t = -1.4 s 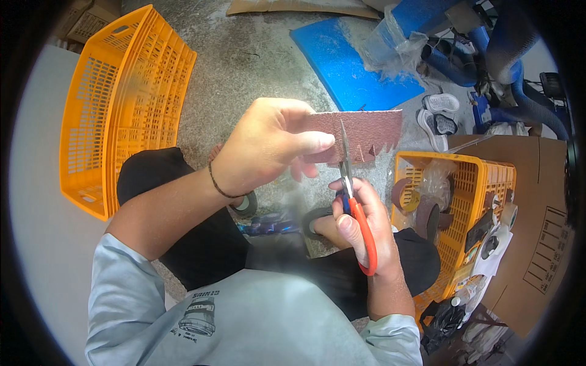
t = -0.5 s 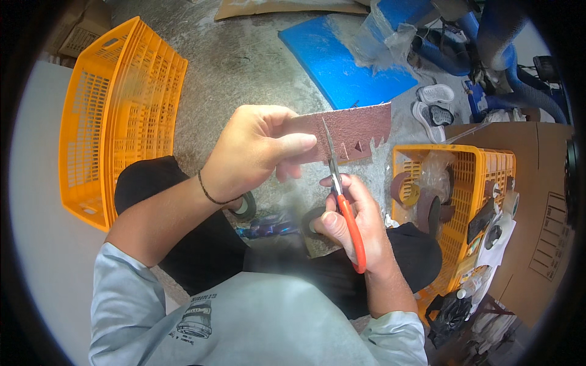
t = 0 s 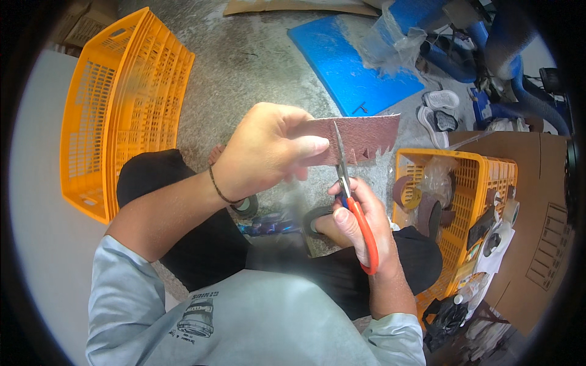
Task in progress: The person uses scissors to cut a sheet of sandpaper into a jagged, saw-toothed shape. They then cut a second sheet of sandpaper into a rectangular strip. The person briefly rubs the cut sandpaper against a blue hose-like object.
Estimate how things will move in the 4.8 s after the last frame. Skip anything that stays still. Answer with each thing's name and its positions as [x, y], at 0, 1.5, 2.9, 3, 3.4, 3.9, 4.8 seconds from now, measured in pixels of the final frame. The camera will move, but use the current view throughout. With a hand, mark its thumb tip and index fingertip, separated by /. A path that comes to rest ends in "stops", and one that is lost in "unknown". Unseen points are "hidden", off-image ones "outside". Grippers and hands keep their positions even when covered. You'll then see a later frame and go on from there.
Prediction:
reddish-brown sandpaper with yellow backing: [346, 140] [346, 146] [340, 114] [341, 114] [343, 113] [344, 114] [344, 109]
left hand: [327, 145]/[322, 147] [330, 153]/[326, 154] [325, 149]/[314, 135] [324, 147]/[317, 137] [325, 148]/[315, 137] [324, 151]/[314, 143] [318, 148]/[308, 134]
right hand: [328, 213]/[332, 190] [329, 210]/[331, 192] [318, 213]/[343, 181] [317, 213]/[343, 180] [319, 212]/[346, 180] [318, 214]/[339, 183] [315, 220]/[343, 182]

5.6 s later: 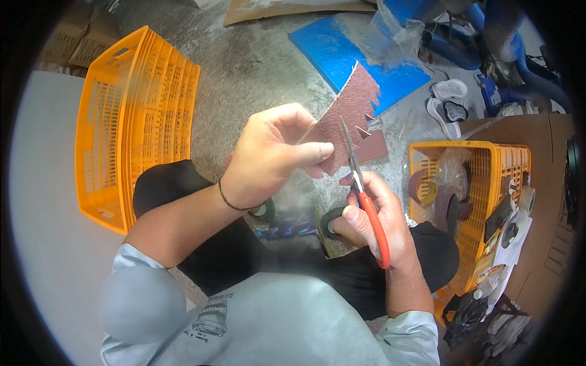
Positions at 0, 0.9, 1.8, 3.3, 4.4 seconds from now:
reddish-brown sandpaper with yellow backing: [343, 119] [347, 113] [344, 119] [344, 117] [355, 126]
left hand: [332, 150]/[321, 139] [328, 146]/[319, 137] [330, 144]/[331, 129] [333, 145]/[331, 131] [334, 146]/[331, 121]
right hand: [337, 213]/[343, 183] [327, 208]/[355, 177] [333, 210]/[346, 180] stops

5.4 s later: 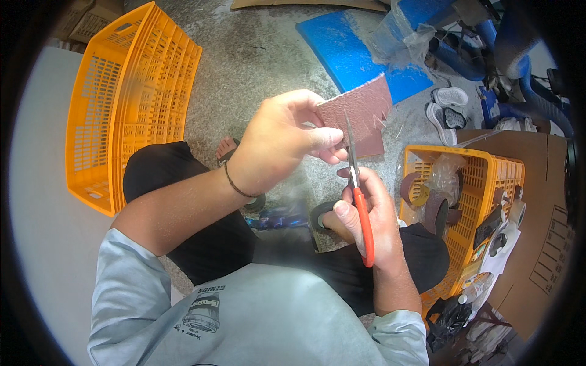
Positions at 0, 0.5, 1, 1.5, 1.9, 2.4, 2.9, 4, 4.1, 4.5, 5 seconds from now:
left hand: [345, 138]/[338, 123] [338, 140]/[332, 128] [338, 141]/[335, 114] [339, 147]/[334, 123] [345, 144]/[346, 113] [333, 134]/[336, 122] [332, 134]/[336, 125] [333, 144]/[338, 134] [332, 144]/[337, 134] [334, 155]/[340, 144] [335, 158]/[340, 147]
right hand: [328, 206]/[342, 175] [325, 206]/[343, 174] [326, 207]/[345, 177] [329, 202]/[356, 171] [329, 200]/[364, 167] [326, 204]/[357, 169] [324, 205]/[354, 170] [331, 204]/[351, 183] [330, 204]/[349, 183] [322, 217]/[348, 179] [323, 211]/[345, 177]

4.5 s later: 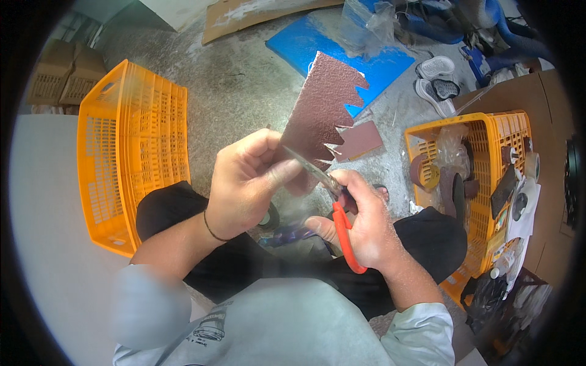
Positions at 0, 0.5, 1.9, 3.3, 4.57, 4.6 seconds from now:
reddish-brown sandpaper with yellow backing: [318, 118] [319, 120] [323, 125] [324, 128] stops
left hand: [297, 165]/[301, 153] [297, 168]/[301, 156] [299, 171]/[304, 158] [301, 145]/[300, 147] stops
right hand: [307, 225]/[329, 182] [306, 219]/[324, 182] [301, 233]/[325, 178] [311, 222]/[321, 183] [315, 210]/[320, 190] [315, 211]/[321, 190]

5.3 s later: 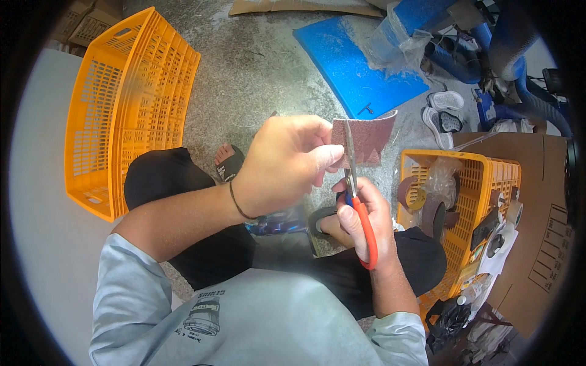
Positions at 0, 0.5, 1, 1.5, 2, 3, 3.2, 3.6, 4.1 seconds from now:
reddish-brown sandpaper with yellow backing: [363, 141] [363, 145] [362, 144] [345, 98] [351, 112] [358, 106] [356, 107] [359, 105] [361, 100]
left hand: [342, 153]/[337, 154] [344, 158]/[337, 161] [338, 147]/[335, 141] [323, 118]/[318, 112] [336, 139]/[320, 134] [331, 142]/[320, 136] [329, 143]/[316, 136] [327, 150]/[315, 145] [322, 152]/[309, 148]
right hand: [330, 211]/[335, 186] [332, 210]/[336, 186] [330, 211]/[335, 188] [331, 224]/[338, 187] [327, 219]/[345, 185] [314, 221]/[347, 181] [315, 220]/[347, 180] [315, 222]/[346, 181] [319, 219]/[344, 185]

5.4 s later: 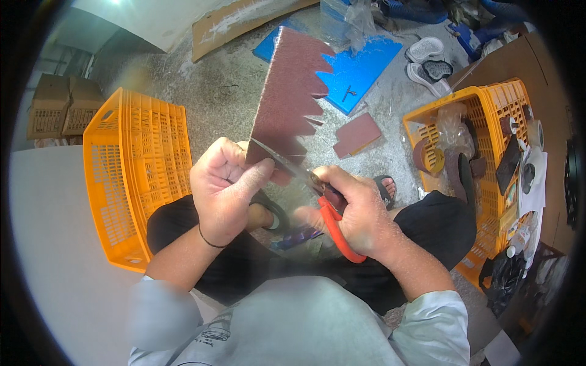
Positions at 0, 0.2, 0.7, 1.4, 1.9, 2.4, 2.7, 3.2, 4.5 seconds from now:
reddish-brown sandpaper with yellow backing: [287, 99] [287, 99] [289, 103] [292, 107] [299, 109] [251, 93] [261, 110] [278, 223] [241, 206]
red and blue handled scissors: [320, 191] [316, 189] [317, 191] [317, 192] [316, 193] [328, 174] [336, 168] [354, 168] [319, 188]
left hand: [265, 163]/[249, 165] [264, 160]/[249, 161] [265, 165]/[249, 164] [269, 170]/[251, 170] [272, 174]/[253, 176] [243, 143]/[231, 142] [256, 132]/[247, 96] [310, 185]/[308, 175] [266, 158]/[262, 168]
right hand: [297, 218]/[317, 184] [292, 216]/[312, 180] [291, 219]/[310, 179] [293, 216]/[311, 179] [294, 229]/[310, 181] [303, 212]/[324, 163] [311, 197]/[326, 168] [324, 186]/[336, 149] [304, 220]/[302, 182]

